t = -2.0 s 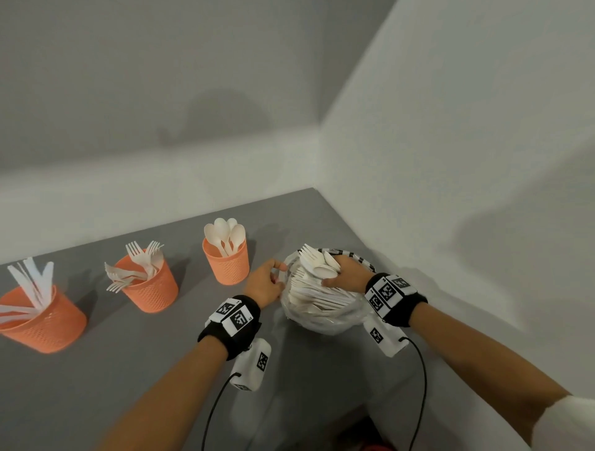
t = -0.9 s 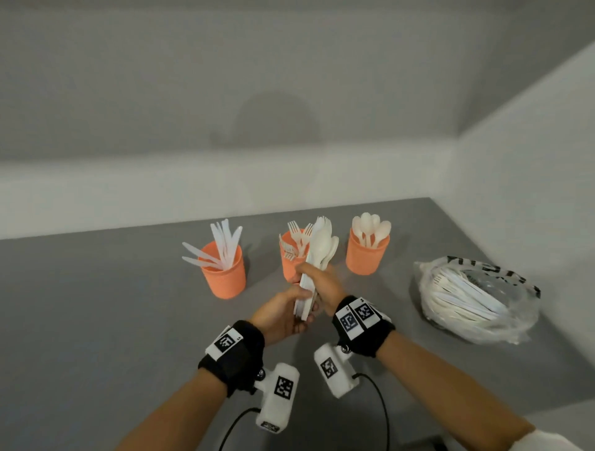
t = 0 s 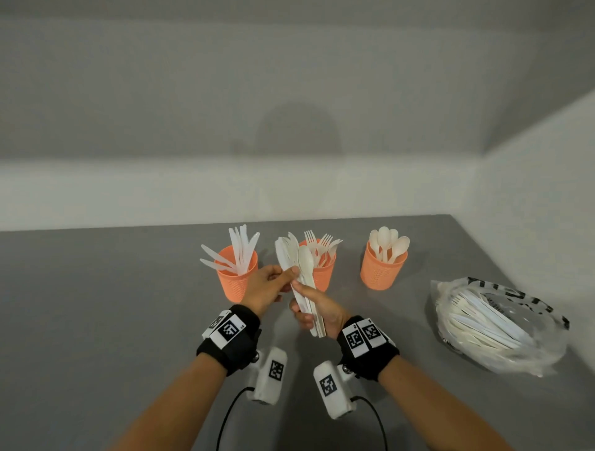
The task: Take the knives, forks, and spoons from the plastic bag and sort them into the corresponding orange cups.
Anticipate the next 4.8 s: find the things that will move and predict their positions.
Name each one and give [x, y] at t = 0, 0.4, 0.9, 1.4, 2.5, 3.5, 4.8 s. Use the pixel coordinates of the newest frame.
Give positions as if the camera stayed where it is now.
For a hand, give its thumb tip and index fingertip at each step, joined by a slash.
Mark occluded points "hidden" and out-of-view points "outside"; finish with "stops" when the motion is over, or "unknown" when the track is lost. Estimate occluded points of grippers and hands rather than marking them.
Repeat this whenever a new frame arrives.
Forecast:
bunch of white plastic cutlery: [305, 282] [311, 282] [313, 280] [313, 276] [316, 272] [323, 281] [327, 277]
white plastic knives: hidden [288, 281] [261, 282] [249, 263] hidden hidden hidden
white plastic knives: hidden hidden hidden hidden hidden [298, 279] [300, 262]
left hand: [297, 265]/[293, 274] [286, 266]/[293, 275] [259, 253]/[268, 254] [248, 240]/[254, 242] [301, 242]/[296, 247] [332, 253]/[329, 261] [317, 250]/[308, 240]
right hand: [291, 278]/[285, 286] [294, 284]/[286, 285] [297, 285]/[289, 285] [295, 283]/[287, 281] [298, 274]/[297, 279] [299, 290]/[304, 297] [309, 271]/[309, 275]

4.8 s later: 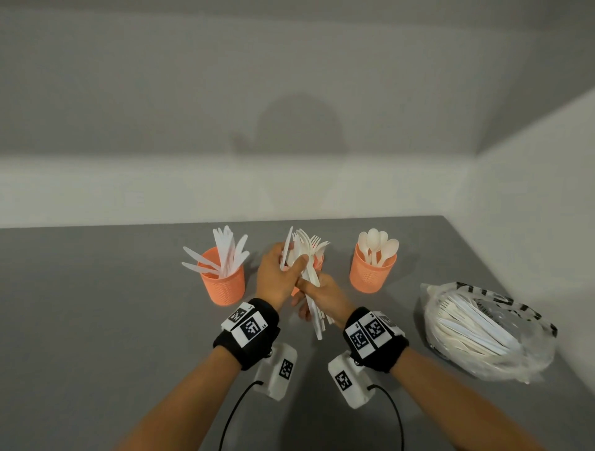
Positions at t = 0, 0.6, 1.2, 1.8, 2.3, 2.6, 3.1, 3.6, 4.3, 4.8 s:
bunch of white plastic cutlery: [311, 282] [304, 270] [306, 271] [305, 270] [323, 266] [320, 263] [317, 297] [346, 280] [396, 226] [381, 233]
white plastic knives: [284, 265] [276, 279] [210, 239] hidden hidden hidden hidden hidden hidden hidden
white plastic forks: hidden hidden hidden hidden [283, 262] [272, 271] [279, 288] [307, 272] [290, 225] [298, 245]
left hand: [302, 253]/[292, 243] [280, 262]/[289, 279] [206, 212]/[212, 227] [266, 231]/[268, 234] [273, 250]/[282, 247] [298, 245]/[299, 259] [291, 265]/[303, 278] [318, 255]/[324, 267] [282, 194]/[294, 219] [308, 231]/[292, 224]
right hand: [293, 275]/[292, 279] [288, 269]/[284, 276] [305, 252]/[292, 271] [302, 258]/[295, 268] [315, 266]/[311, 264] [311, 269]/[308, 265] [322, 284]/[302, 296] [347, 268]/[336, 281] [379, 217]/[384, 232] [362, 228]/[370, 239]

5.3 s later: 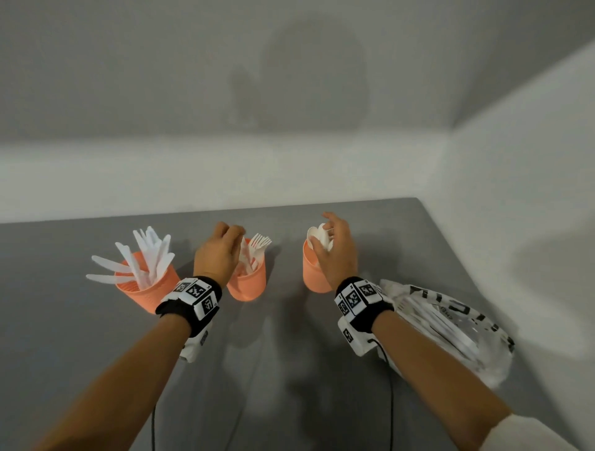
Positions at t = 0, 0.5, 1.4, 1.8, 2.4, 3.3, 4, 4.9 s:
bunch of white plastic cutlery: hidden hidden [418, 307] [406, 303] [409, 309] [417, 306] [416, 272] [228, 294]
left hand: [238, 240]/[240, 235] [260, 237]/[245, 216] [391, 315]/[397, 289] [389, 309]/[390, 284] [396, 310]/[391, 285] [389, 301]/[389, 279] [351, 281]/[365, 288] [244, 341]/[246, 324]
right hand: [314, 237]/[319, 218] [317, 235]/[319, 221] [402, 323]/[408, 299] [410, 323]/[416, 301] [416, 327]/[421, 309] [417, 328]/[411, 301] [393, 255]/[404, 263] [202, 311]/[201, 310]

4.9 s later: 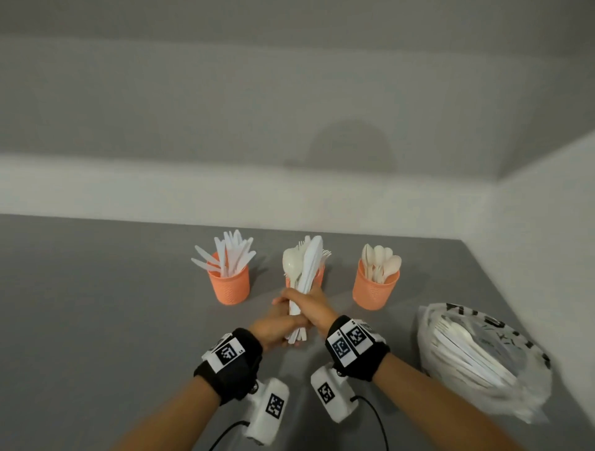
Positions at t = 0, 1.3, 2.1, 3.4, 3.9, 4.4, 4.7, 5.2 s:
bunch of white plastic cutlery: [302, 284] [267, 298] [278, 290] [277, 288] [276, 288] [284, 282] [285, 280] [280, 282]
left hand: [312, 324]/[314, 310] [256, 288]/[252, 297] [269, 280]/[267, 285] [262, 266]/[259, 277] [258, 271]/[261, 277] [253, 278]/[257, 283] [252, 274]/[252, 277] [273, 263]/[266, 263]
right hand: [281, 295]/[280, 293] [246, 301]/[246, 296] [260, 296]/[260, 287] [264, 286]/[263, 291] [267, 279]/[261, 289] [278, 285]/[273, 284] [281, 291]/[278, 279] [274, 298]/[271, 291]

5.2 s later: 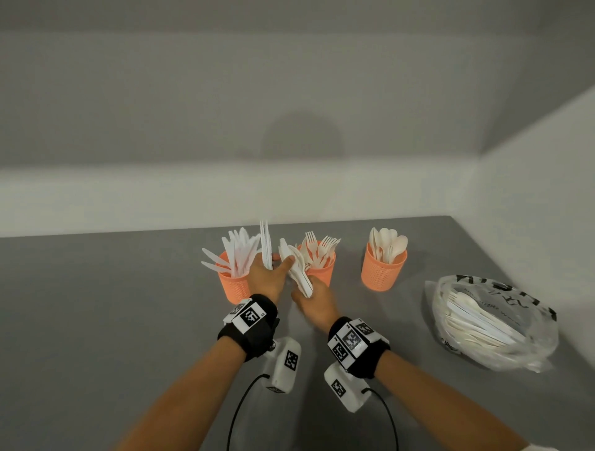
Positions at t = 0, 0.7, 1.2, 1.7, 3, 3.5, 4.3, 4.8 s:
bunch of white plastic cutlery: [298, 274] [303, 270] [308, 264] [307, 267] [313, 266] [321, 277] [368, 275] [384, 276]
white plastic knives: [269, 265] [279, 270] [282, 276] [216, 221] hidden hidden hidden hidden
left hand: [290, 256]/[282, 257] [298, 259]/[293, 265] [289, 261]/[292, 268] [235, 203]/[231, 229] [298, 245]/[289, 239] [323, 263]/[316, 257] [343, 252]/[348, 255] [347, 241]/[351, 259]
right hand: [294, 291]/[291, 284] [299, 271]/[297, 268] [304, 266]/[302, 267] [309, 269]/[302, 275] [305, 259]/[298, 267] [316, 294]/[314, 289] [360, 265]/[349, 276] [375, 264]/[357, 272]

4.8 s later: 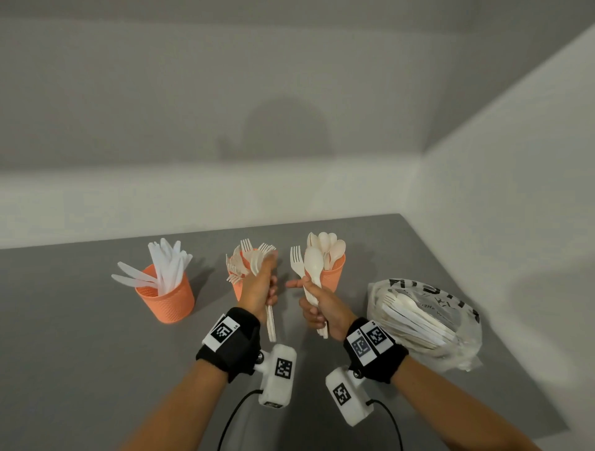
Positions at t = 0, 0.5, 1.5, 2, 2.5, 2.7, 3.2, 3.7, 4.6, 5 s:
bunch of white plastic cutlery: [313, 286] [312, 294] [336, 274] [354, 234] [340, 248] [332, 248] hidden hidden hidden hidden
white plastic forks: [265, 286] [274, 292] [263, 276] [243, 234] hidden hidden hidden hidden hidden hidden
left hand: [273, 251]/[277, 270] [275, 272]/[288, 278] [268, 249]/[274, 266] [237, 209]/[248, 221] [256, 239]/[252, 248] [257, 241]/[251, 249] [280, 233]/[260, 219] [392, 284]/[395, 284] [378, 304]/[380, 287] [377, 304]/[379, 289]
right hand: [304, 274]/[285, 283] [295, 283]/[282, 296] [325, 253]/[322, 259] [350, 227]/[348, 221] [338, 241]/[344, 222] [336, 240]/[331, 230] [322, 237]/[325, 232] [416, 319]/[425, 327] [392, 318]/[400, 298] [396, 322]/[400, 306]

